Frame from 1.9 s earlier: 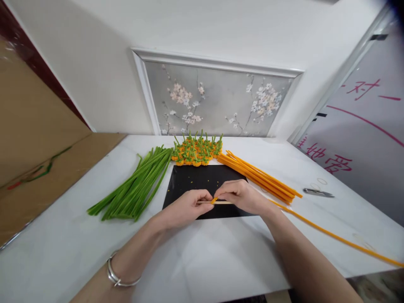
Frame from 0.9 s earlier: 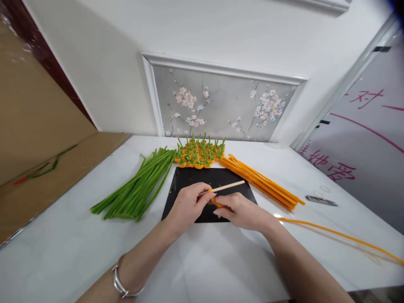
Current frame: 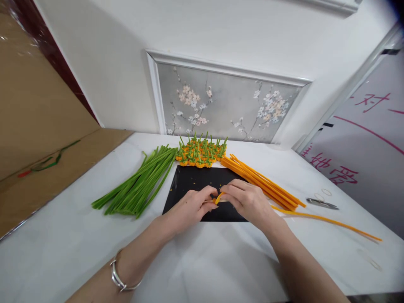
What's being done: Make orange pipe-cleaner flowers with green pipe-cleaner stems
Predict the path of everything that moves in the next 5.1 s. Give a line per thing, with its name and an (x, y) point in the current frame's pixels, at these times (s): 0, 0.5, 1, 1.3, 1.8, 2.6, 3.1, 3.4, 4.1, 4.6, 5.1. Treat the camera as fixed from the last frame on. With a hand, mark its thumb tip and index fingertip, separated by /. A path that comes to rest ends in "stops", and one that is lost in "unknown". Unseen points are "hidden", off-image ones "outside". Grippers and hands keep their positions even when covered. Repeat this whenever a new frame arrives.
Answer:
wooden stick: (211, 201) (237, 215) (220, 187) (219, 192) (232, 209) (218, 186) (229, 205) (231, 205) (219, 186) (227, 199) (216, 177)
orange pipe cleaner: (288, 212) (298, 217) (290, 223) (278, 206) (277, 195) (268, 204) (223, 193) (223, 198) (217, 196) (221, 192) (215, 183)
left hand: (214, 204)/(219, 200) (222, 214)/(232, 207) (209, 192)/(213, 191) (209, 196)/(215, 192) (218, 209)/(223, 201) (207, 191)/(212, 188) (213, 206)/(219, 207) (217, 208)/(222, 207) (206, 192)/(214, 185) (211, 200)/(220, 197) (204, 182)/(210, 177)
right hand: (223, 194)/(220, 193) (227, 205)/(227, 212) (224, 213)/(229, 220) (226, 198)/(224, 204) (227, 191)/(226, 194) (221, 205)/(227, 212) (225, 189)/(225, 191) (224, 192)/(227, 197) (223, 201)/(229, 211) (223, 185)/(222, 187) (218, 190)/(223, 199)

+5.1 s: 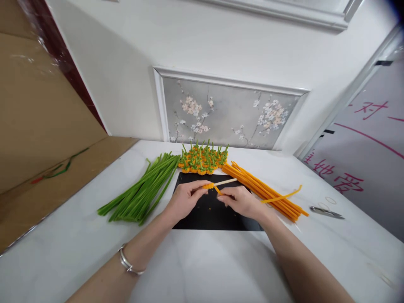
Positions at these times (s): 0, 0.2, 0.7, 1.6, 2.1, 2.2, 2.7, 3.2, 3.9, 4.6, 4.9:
wooden stick: (218, 183) (218, 180) (216, 186) (217, 185) (213, 174) (213, 174) (212, 175) (209, 178) (208, 180) (218, 191) (219, 190)
orange pipe cleaner: (217, 190) (218, 188) (214, 188) (212, 185) (216, 179) (215, 177) (210, 178) (205, 181) (208, 187) (214, 187) (213, 189)
left hand: (207, 189)/(212, 184) (208, 183)/(214, 179) (206, 188)/(212, 185) (205, 187)/(211, 184) (203, 181)/(208, 178) (204, 182)/(207, 180) (203, 184)/(204, 184) (207, 184)/(208, 182) (203, 186)/(207, 185) (211, 194)/(212, 187) (212, 193)/(217, 184)
right hand: (220, 197)/(225, 206) (221, 195)/(224, 201) (220, 189)/(219, 190) (215, 186)/(215, 194) (217, 170)/(212, 176) (218, 168)/(214, 177) (217, 169)/(218, 182) (213, 173)/(216, 190) (215, 191)/(215, 195) (216, 179)/(216, 182) (215, 189)/(220, 197)

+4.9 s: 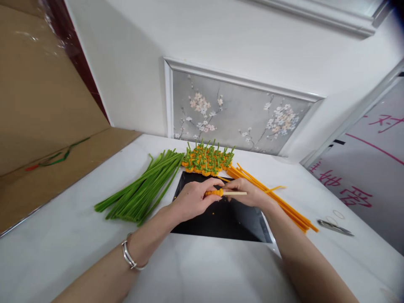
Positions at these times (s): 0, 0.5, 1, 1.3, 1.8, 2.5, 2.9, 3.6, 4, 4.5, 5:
wooden stick: (226, 194) (212, 180) (223, 191) (227, 198) (221, 183) (218, 190) (229, 196) (217, 183) (226, 199) (228, 195) (218, 179)
left hand: (218, 196)/(223, 188) (206, 184)/(210, 181) (214, 194)/(218, 190) (221, 200)/(219, 198) (213, 187)/(219, 181) (215, 192)/(219, 189) (219, 197)/(226, 192) (207, 186)/(213, 182) (216, 200)/(221, 200) (216, 196)/(223, 192) (207, 185)/(216, 176)
right hand: (221, 193)/(225, 201) (222, 199)/(227, 207) (224, 181)/(221, 185) (225, 179)/(226, 184) (222, 196)/(227, 205) (226, 183)/(224, 189) (226, 185)/(230, 195) (223, 197)/(231, 207) (227, 182)/(227, 185) (227, 184)/(230, 191) (226, 193)/(234, 201)

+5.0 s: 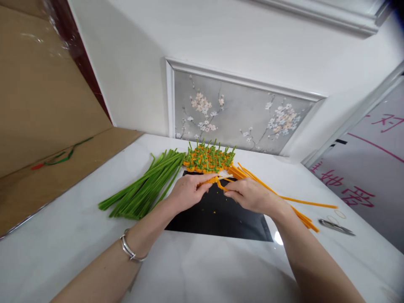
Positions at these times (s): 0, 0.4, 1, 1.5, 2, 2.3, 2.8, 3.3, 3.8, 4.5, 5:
wooden stick: (219, 178) (220, 181) (229, 194) (224, 181) (217, 177) (219, 185) (222, 186) (217, 193) (220, 190) (225, 194) (223, 183)
orange pipe cleaner: (219, 184) (219, 186) (226, 190) (221, 181) (219, 183) (222, 185) (225, 184) (220, 189) (220, 187) (224, 193) (220, 184)
left hand: (209, 184)/(217, 175) (209, 186)/(217, 179) (215, 195)/(223, 196) (209, 187)/(218, 180) (205, 184)/(213, 178) (208, 188)/(218, 182) (214, 192)/(223, 185) (221, 186)/(218, 200) (221, 193)/(220, 199) (218, 197)/(210, 206) (219, 188)/(223, 186)
right hand: (227, 192)/(235, 200) (229, 191)/(235, 199) (229, 179)/(232, 188) (227, 189)/(232, 198) (228, 192)/(237, 202) (229, 178)/(228, 185) (229, 173)/(226, 177) (223, 179)/(218, 180) (223, 179)/(217, 181) (222, 181)/(230, 193) (223, 190)/(226, 200)

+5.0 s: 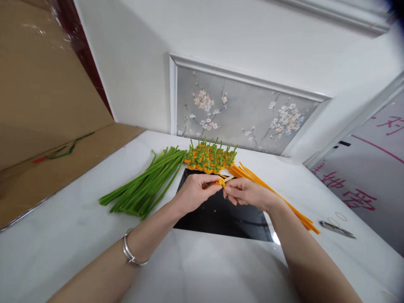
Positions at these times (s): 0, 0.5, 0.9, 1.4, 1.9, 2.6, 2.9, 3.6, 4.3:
left hand: (220, 187)/(224, 184) (218, 185)/(224, 185) (218, 185)/(223, 190) (219, 186)/(222, 193) (218, 185)/(221, 186) (215, 182)/(217, 180) (216, 183)/(219, 179) (216, 183)/(219, 180) (214, 180)/(220, 170)
right hand: (224, 189)/(227, 199) (218, 183)/(221, 181) (219, 183)/(220, 178) (222, 183)/(222, 180) (225, 182)/(221, 182) (232, 191)/(235, 198) (234, 190)/(236, 197) (236, 190)/(241, 200) (236, 190)/(239, 197)

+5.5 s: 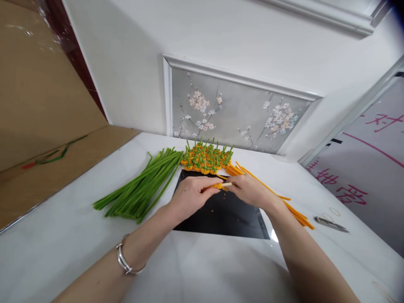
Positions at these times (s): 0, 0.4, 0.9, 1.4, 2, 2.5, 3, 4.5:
wooden stick: (223, 185) (212, 177) (221, 187) (223, 184) (215, 181) (216, 180) (209, 174) (221, 183)
orange pipe cleaner: (219, 186) (215, 188) (221, 185) (218, 185) (213, 182) (214, 194) (211, 185) (216, 185)
left hand: (217, 189)/(224, 182) (209, 181)/(213, 176) (215, 189)/(220, 185) (215, 187)/(221, 177) (217, 185)/(219, 182) (214, 184)/(214, 186) (207, 179)/(208, 180) (213, 186)/(221, 184)
right hand: (226, 184)/(228, 191) (224, 196)/(234, 204) (229, 176)/(227, 181) (225, 190)/(227, 199) (220, 180)/(228, 190) (222, 180)/(220, 182) (227, 191)/(224, 198) (225, 190)/(229, 198)

